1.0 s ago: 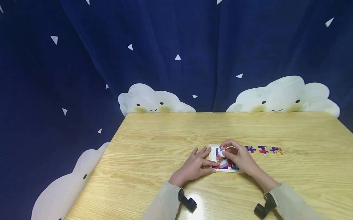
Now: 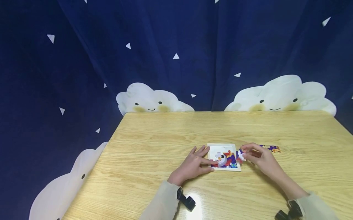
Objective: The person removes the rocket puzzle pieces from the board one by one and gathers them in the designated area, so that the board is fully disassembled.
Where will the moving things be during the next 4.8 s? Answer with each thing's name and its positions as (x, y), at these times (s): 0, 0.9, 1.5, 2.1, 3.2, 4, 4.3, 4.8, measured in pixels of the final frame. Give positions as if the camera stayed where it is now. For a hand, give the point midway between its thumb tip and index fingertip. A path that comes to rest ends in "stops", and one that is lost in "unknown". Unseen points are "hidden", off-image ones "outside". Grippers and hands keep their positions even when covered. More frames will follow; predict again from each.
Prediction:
purple and white puzzle piece: (241, 156) (252, 159) (252, 160) (252, 160) hidden hidden hidden (250, 161)
right hand: (242, 152) (254, 156) (253, 156) (253, 157) (231, 156) (224, 156) stops

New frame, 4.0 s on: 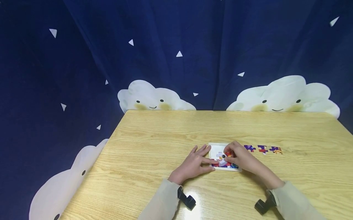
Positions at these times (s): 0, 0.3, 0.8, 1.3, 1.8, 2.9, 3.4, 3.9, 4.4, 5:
white rocket window puzzle piece: (223, 156) (223, 156) (223, 157) (223, 157) (223, 157) (228, 156) (239, 156) (250, 157) (261, 159) (266, 160)
right hand: (225, 156) (226, 155) (226, 157) (227, 156) (228, 156) (233, 152) (243, 152) (254, 154) (265, 155) (271, 156)

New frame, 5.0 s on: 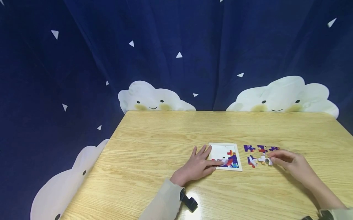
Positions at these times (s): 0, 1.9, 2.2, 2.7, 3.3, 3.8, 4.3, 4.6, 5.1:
right hand: (270, 156) (262, 156) (249, 157) (233, 155) (232, 155) (232, 155) (234, 154) (235, 151) (240, 152)

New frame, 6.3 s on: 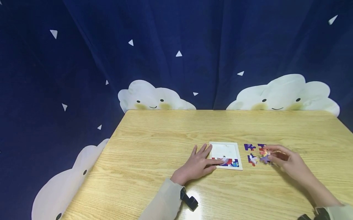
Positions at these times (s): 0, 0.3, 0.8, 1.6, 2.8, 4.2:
orange and purple puzzle piece: (265, 155) (271, 157) (279, 158) (283, 159) stops
right hand: (267, 152) (274, 153) (281, 154) (284, 155) (283, 155) (240, 158)

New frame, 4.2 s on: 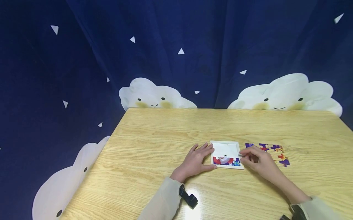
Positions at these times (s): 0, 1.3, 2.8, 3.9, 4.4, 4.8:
red corner puzzle piece: (217, 161) (217, 161) (218, 160) (236, 166) (249, 170) (255, 172)
right hand: (241, 157) (221, 160) (222, 159) (241, 164) (253, 167) (260, 169)

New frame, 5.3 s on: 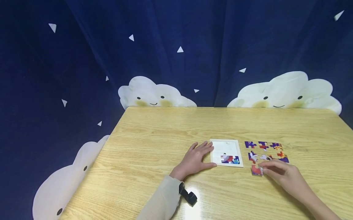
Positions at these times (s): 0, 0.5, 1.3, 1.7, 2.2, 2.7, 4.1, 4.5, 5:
right hand: (261, 168) (261, 169) (261, 169) (260, 167) (245, 162) (231, 158) (226, 156) (226, 157) (228, 155)

